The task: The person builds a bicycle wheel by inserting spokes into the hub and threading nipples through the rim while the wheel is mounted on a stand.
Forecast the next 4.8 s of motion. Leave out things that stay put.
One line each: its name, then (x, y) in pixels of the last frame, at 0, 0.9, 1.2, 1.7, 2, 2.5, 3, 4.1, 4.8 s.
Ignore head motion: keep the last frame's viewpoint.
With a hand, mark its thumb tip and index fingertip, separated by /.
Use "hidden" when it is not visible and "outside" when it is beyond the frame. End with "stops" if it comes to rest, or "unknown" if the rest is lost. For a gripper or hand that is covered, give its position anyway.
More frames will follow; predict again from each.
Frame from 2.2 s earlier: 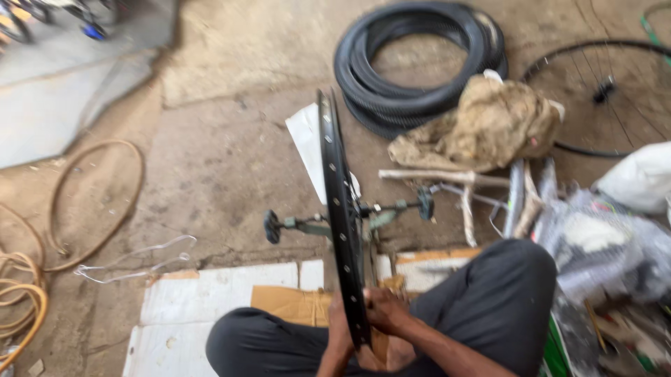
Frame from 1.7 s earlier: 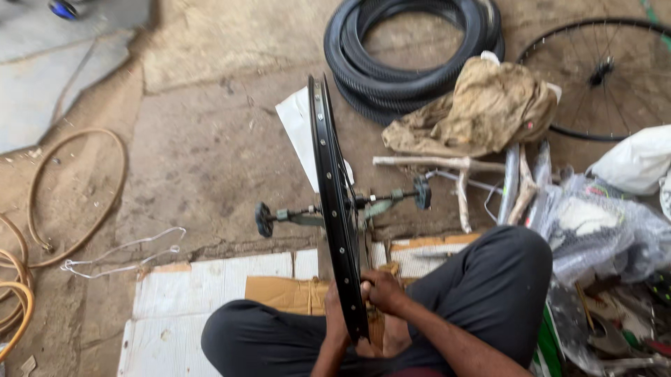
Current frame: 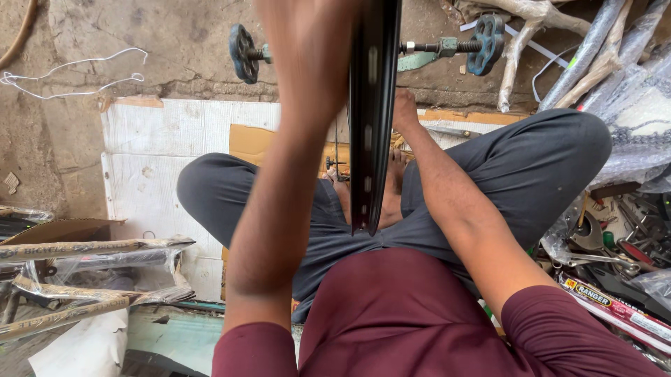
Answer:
black bicycle wheel: (373, 84) (370, 79) (368, 82) (367, 80) (364, 80) (364, 81) (360, 78) (361, 83) (369, 77)
left hand: (366, 16)/outside (327, 186)/(330, 190) (342, 206)/(343, 192) (353, 204)/(351, 182) (351, 201)/(348, 182) (355, 204)/(349, 182) (356, 211)/(349, 184) (354, 213)/(349, 184) (357, 205)/(351, 182)
right hand: (375, 88)/(375, 96) (378, 88)/(375, 95) (376, 89)/(374, 92) (379, 90)/(370, 93) (372, 91)/(372, 96) (368, 91)/(371, 101) (363, 94)/(368, 94) (362, 95)/(370, 97) (375, 91)/(376, 98)

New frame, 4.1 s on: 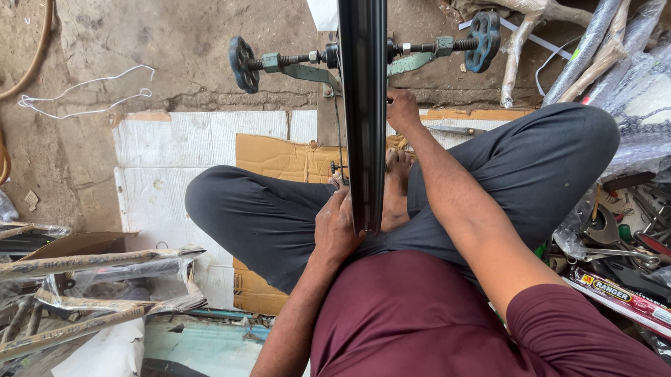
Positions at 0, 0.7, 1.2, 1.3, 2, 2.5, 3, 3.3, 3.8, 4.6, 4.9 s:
black bicycle wheel: (363, 84) (370, 77) (367, 76) (365, 78) (365, 74) (372, 106) (355, 62) (354, 52) (355, 49) (358, 49) (350, 50)
small spoke wrench: (390, 99) (391, 99) (392, 99) (390, 98) (388, 97) (393, 102) (385, 139) (380, 162) hidden hidden (376, 170)
left hand: (361, 216)/(355, 186) (365, 207)/(357, 184) (363, 206)/(357, 184) (363, 207)/(357, 184) (361, 239)/(348, 217) (351, 211)/(358, 204) (354, 144)/(355, 138) (361, 146)/(361, 128) (357, 163)/(361, 168) (347, 194)/(366, 184) (362, 186)/(364, 172)
right hand: (365, 97)/(373, 98) (378, 92)/(379, 99) (372, 93)/(374, 96) (369, 96)/(372, 94) (367, 96)/(381, 101) (383, 103)/(383, 100) (373, 160)/(369, 153) (368, 169)/(370, 161) (364, 184)/(359, 178) (373, 165)/(362, 162) (370, 181)/(368, 170)

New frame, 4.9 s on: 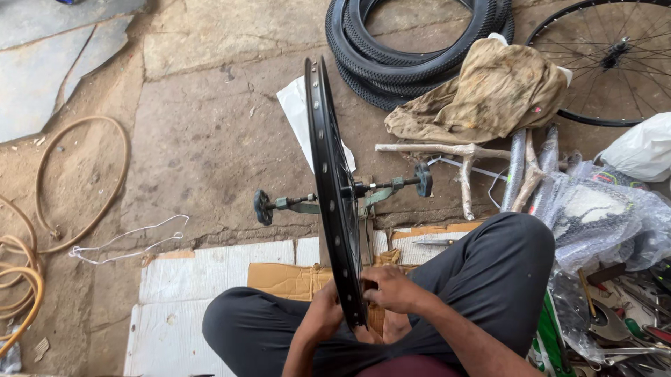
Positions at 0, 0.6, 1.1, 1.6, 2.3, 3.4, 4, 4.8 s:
small spoke wrench: (368, 285) (371, 284) (376, 268) (369, 275) (365, 279) (370, 281) (370, 276) (367, 282)
left hand: (356, 299)/(356, 287) (365, 282)/(355, 277) (342, 252)/(348, 247) (359, 254)/(357, 252) (359, 281)/(355, 284) (367, 283)/(355, 286) (362, 266)/(357, 262) (364, 292)/(358, 294)
right hand: (363, 295)/(361, 285) (370, 294)/(361, 282) (374, 273)/(367, 265) (368, 278)/(364, 271) (361, 289)/(361, 282) (370, 290)/(368, 279) (368, 280)/(362, 274) (364, 297)/(363, 288)

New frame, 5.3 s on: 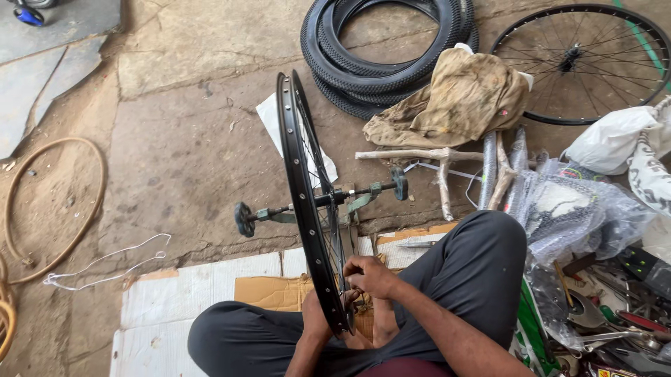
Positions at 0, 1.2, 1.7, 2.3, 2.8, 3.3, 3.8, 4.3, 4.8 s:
black bicycle wheel: (313, 201) (330, 218) (327, 216) (320, 213) (332, 215) (335, 215) (330, 217) stops
small spoke wrench: (350, 274) (356, 232) hidden hidden hidden hidden hidden hidden (355, 227)
left hand: (354, 293)/(339, 303) (345, 276)/(340, 264) unknown
right hand: (353, 280)/(348, 278) (346, 233)/(346, 229) (346, 212)/(346, 224) (345, 212)/(346, 225) (352, 216)/(346, 219) (352, 215)/(348, 228) (347, 221)/(345, 221) (344, 223)/(344, 227) (339, 226)/(344, 220)

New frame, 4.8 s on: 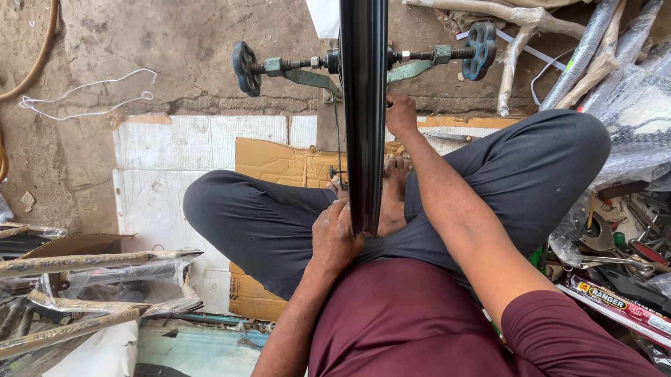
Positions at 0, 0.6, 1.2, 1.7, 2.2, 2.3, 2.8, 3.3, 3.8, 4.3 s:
right hand: (369, 99)/(376, 92) (372, 93)/(375, 94) (374, 99)/(378, 103) (371, 96)/(377, 103) (371, 98)/(378, 106) (365, 99)/(374, 95) (371, 98)/(379, 99) (378, 99)/(374, 108) (373, 100)/(372, 100) (368, 102)/(380, 110)

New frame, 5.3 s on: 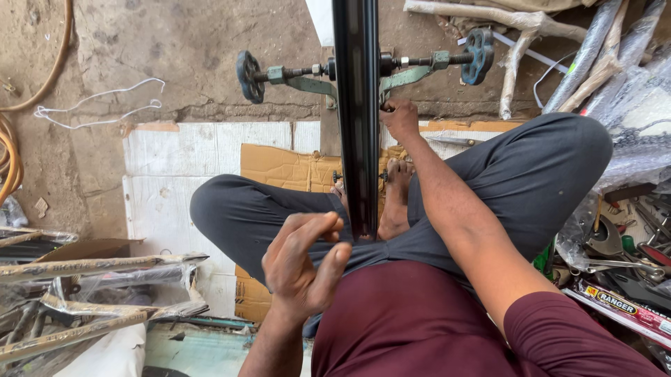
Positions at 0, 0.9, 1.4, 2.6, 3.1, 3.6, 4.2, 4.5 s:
black bicycle wheel: (359, 89) (360, 94) (355, 110) (373, 66) (370, 63) (365, 65) stops
left hand: (348, 246)/(332, 216) (361, 226)/(361, 221) (365, 230)/(363, 225) (374, 177)/(371, 173) (372, 180)/(358, 177) (362, 160)/(355, 155) (367, 155)/(369, 138) (365, 162)/(368, 147)
right hand: (372, 106)/(381, 112) (370, 104)/(382, 111) (385, 105)/(390, 99) (379, 181)/(375, 176) (381, 183)/(373, 178) (361, 181)/(366, 173) (372, 168)/(371, 161) (369, 169)/(372, 163)

